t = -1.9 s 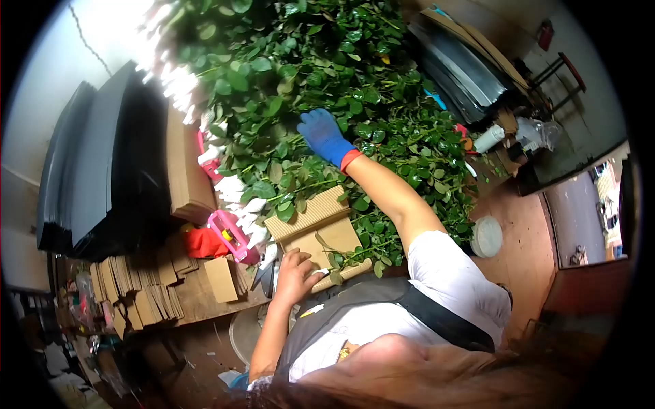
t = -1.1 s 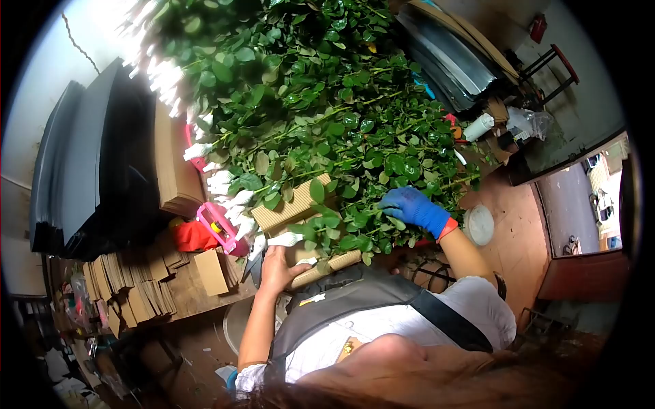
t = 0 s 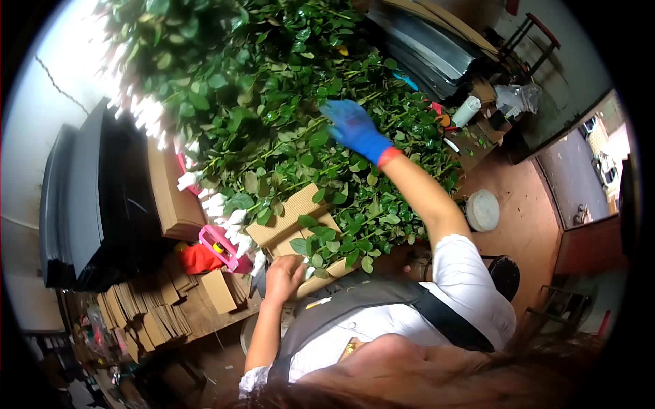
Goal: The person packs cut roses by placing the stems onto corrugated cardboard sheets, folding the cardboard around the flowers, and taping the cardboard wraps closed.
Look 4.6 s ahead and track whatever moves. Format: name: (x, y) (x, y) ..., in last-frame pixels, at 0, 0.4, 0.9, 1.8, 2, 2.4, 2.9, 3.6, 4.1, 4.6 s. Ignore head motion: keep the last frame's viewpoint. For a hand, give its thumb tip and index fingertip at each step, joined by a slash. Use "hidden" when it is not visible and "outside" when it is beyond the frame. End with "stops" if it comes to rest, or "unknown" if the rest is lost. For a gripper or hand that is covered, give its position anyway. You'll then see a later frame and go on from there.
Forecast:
long-stemmed pale pink rose: (302, 131) (302, 129) (363, 211) (358, 217) stops
long-stemmed pale pink rose: hidden hidden hidden hidden (290, 154) (300, 154) (356, 205) (356, 205) (356, 205) hidden
long-stemmed pale pink rose: hidden hidden hidden hidden hidden hidden hidden (296, 129) (296, 128) (345, 201)
white mesh bud sleeve: hidden hidden hidden hidden hidden hidden hidden hidden (218, 192) (277, 247)
white mesh bud sleeve: hidden (202, 186) (294, 259) stops
left hand: (304, 268)/(299, 263) (303, 267)/(299, 263) (304, 265)/(290, 243) (297, 256)/(296, 245) (298, 256)/(297, 245) (296, 255)/(294, 247) (297, 253)/(284, 238) (296, 253)/(285, 238) (296, 253)/(282, 238) (295, 253)/(287, 241)
right hand: (330, 128)/(322, 109) (355, 108)/(348, 101) (415, 183)/(408, 175) (326, 135)/(309, 114) (318, 149)/(304, 132) (351, 145)/(327, 138) (365, 183)/(356, 177) (319, 125)/(310, 115) (349, 104)/(342, 95) (401, 172)/(388, 156)

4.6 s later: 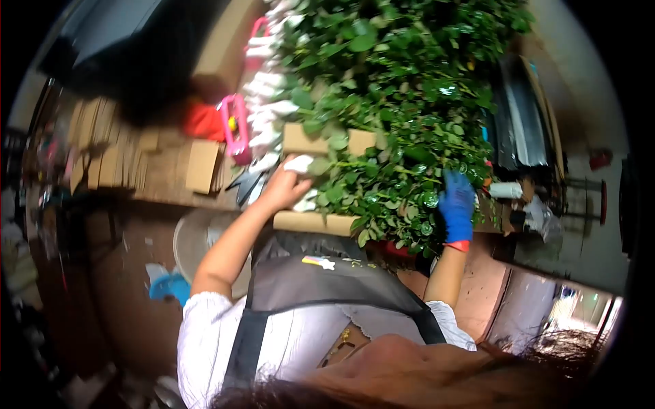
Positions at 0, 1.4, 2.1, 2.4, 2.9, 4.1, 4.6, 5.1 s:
long-stemmed pale pink rose: (365, 191) (365, 191) (365, 191) (365, 191) (365, 191) (343, 184) (335, 183) (335, 183)
long-stemmed pale pink rose: (389, 172) (375, 171) (372, 169) (374, 168) (375, 165) (367, 167) stops
white mesh bud sleeve: (307, 186) (307, 186) (307, 186) (307, 186) (307, 186) (297, 178) (250, 191) hidden
white mesh bud sleeve: hidden (300, 192) (300, 192) (300, 192) (300, 192) (300, 192) (300, 192) (230, 184)
left hand: (311, 181)/(311, 165) (303, 162)/(294, 167) (293, 163)/(287, 163) (298, 153)/(293, 156) (297, 165)/(293, 165) (294, 174)/(290, 180) (263, 188)/(256, 193) (244, 176)/(246, 185)
right hand: (444, 189)/(447, 169) (324, 169)/(331, 164) (323, 169)/(330, 164) (323, 169)/(330, 163) (322, 174)/(329, 165) (320, 187)/(327, 162) (320, 193)/(320, 175) (321, 196)/(326, 191)

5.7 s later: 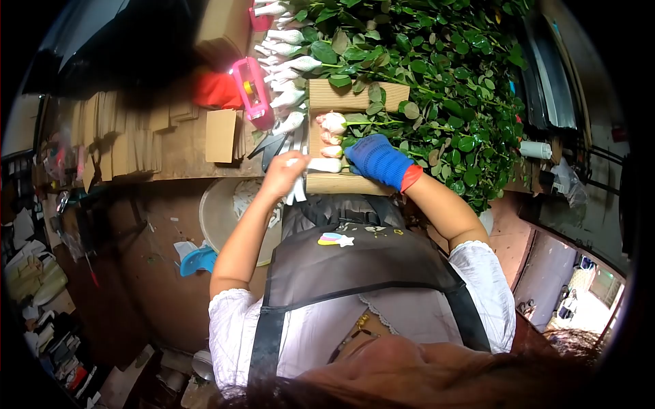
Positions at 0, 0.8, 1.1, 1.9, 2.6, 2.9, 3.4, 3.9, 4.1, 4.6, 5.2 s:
left hand: (305, 155)/(305, 163) (314, 166)/(315, 133) (316, 167)/(317, 131) (336, 162)/(324, 124) (335, 148)/(328, 137) (336, 147)/(328, 136) (337, 147)/(317, 120) (332, 134)/(326, 124) (333, 132)/(325, 126) (332, 135)/(322, 131) (266, 140)/(246, 129)
right hand: (356, 165)/(360, 159) (355, 170)/(357, 162) (350, 171)/(350, 164) (346, 157)/(350, 150) (345, 141)/(348, 127) (345, 139)/(347, 122) (346, 133)/(349, 126) (342, 134)/(346, 121) (344, 128)/(352, 117) (340, 128)/(349, 121) (367, 138)/(365, 114)

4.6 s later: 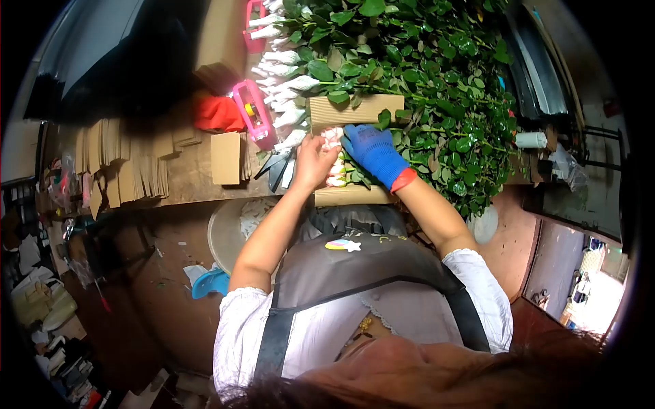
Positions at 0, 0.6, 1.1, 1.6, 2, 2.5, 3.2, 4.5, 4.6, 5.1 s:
small cardboard divider: (225, 158) (225, 158) (214, 153) (347, 158) (344, 160) (345, 155) (338, 140) hidden hidden hidden
black and silver stapler: (273, 168) (273, 168) (273, 168) (273, 168) (273, 168) (273, 168) (273, 168) (273, 168) (273, 168) (287, 173)
left hand: (334, 150)/(324, 147) (272, 159)/(252, 151) (231, 164)/(198, 153) (309, 165)/(306, 153) (341, 181)/(347, 130) (338, 176)/(342, 139) (337, 191)/(350, 170) (346, 197)/(344, 188) (316, 189)/(309, 178) (296, 193)/(287, 173)
right hand: (342, 142)/(350, 135) (369, 149)/(365, 127) (362, 167)/(357, 144) (356, 147)/(357, 153) (353, 150)/(365, 150) (391, 200)/(384, 178) (359, 148)/(362, 140) (358, 173)/(343, 156) (359, 178)/(344, 157) (362, 177)/(343, 157)

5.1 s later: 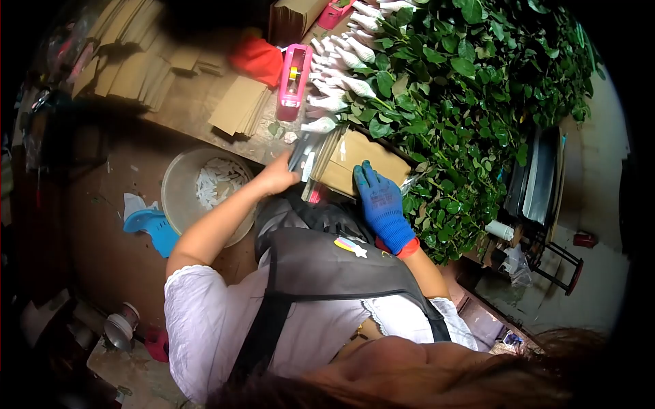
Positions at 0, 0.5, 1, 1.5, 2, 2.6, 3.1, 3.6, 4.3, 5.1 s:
black and silver stapler: (300, 153) (315, 157) (318, 162) (292, 183) (289, 171) (289, 171) (289, 171) hidden hidden (393, 202)
left hand: (297, 176)/(295, 153) (296, 173)/(313, 148) (298, 172)/(299, 160) (293, 174)/(294, 166) (297, 157)/(298, 153) (311, 117)/(308, 107) (308, 101)/(304, 98) (316, 110)/(312, 104) (317, 115)/(317, 112) (374, 213)/(383, 182)
right hand: (366, 193)/(360, 167) (364, 196)/(359, 167) (359, 199)/(359, 167) (362, 196)/(359, 166) (360, 199)/(359, 166) (361, 197)/(359, 167) (363, 194)/(360, 167) (363, 196)/(360, 168) (363, 196)/(359, 169) (380, 220)/(403, 185)

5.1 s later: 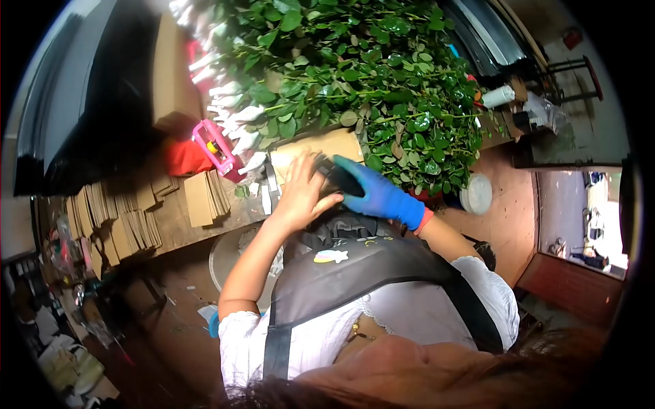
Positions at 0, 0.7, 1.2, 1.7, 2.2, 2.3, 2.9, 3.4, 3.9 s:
black and silver stapler: (340, 177) (370, 176) (384, 167) (257, 210) (245, 196) (250, 200) stops
left hand: (337, 197)/(323, 167) (337, 185)/(337, 149) (341, 186)/(334, 157) (270, 219)/(256, 204) (244, 187)/(226, 183) (226, 175)/(214, 172) (233, 174)/(232, 184) (302, 169)/(293, 180) (223, 164)/(212, 169)
right hand: (345, 199)/(338, 155) (374, 195)/(380, 166) (386, 186)/(392, 160) (377, 165)/(372, 155) (362, 179)/(362, 159) (361, 179)/(360, 159) (358, 179)/(354, 158) (349, 178)/(341, 156) (324, 195)/(313, 172)

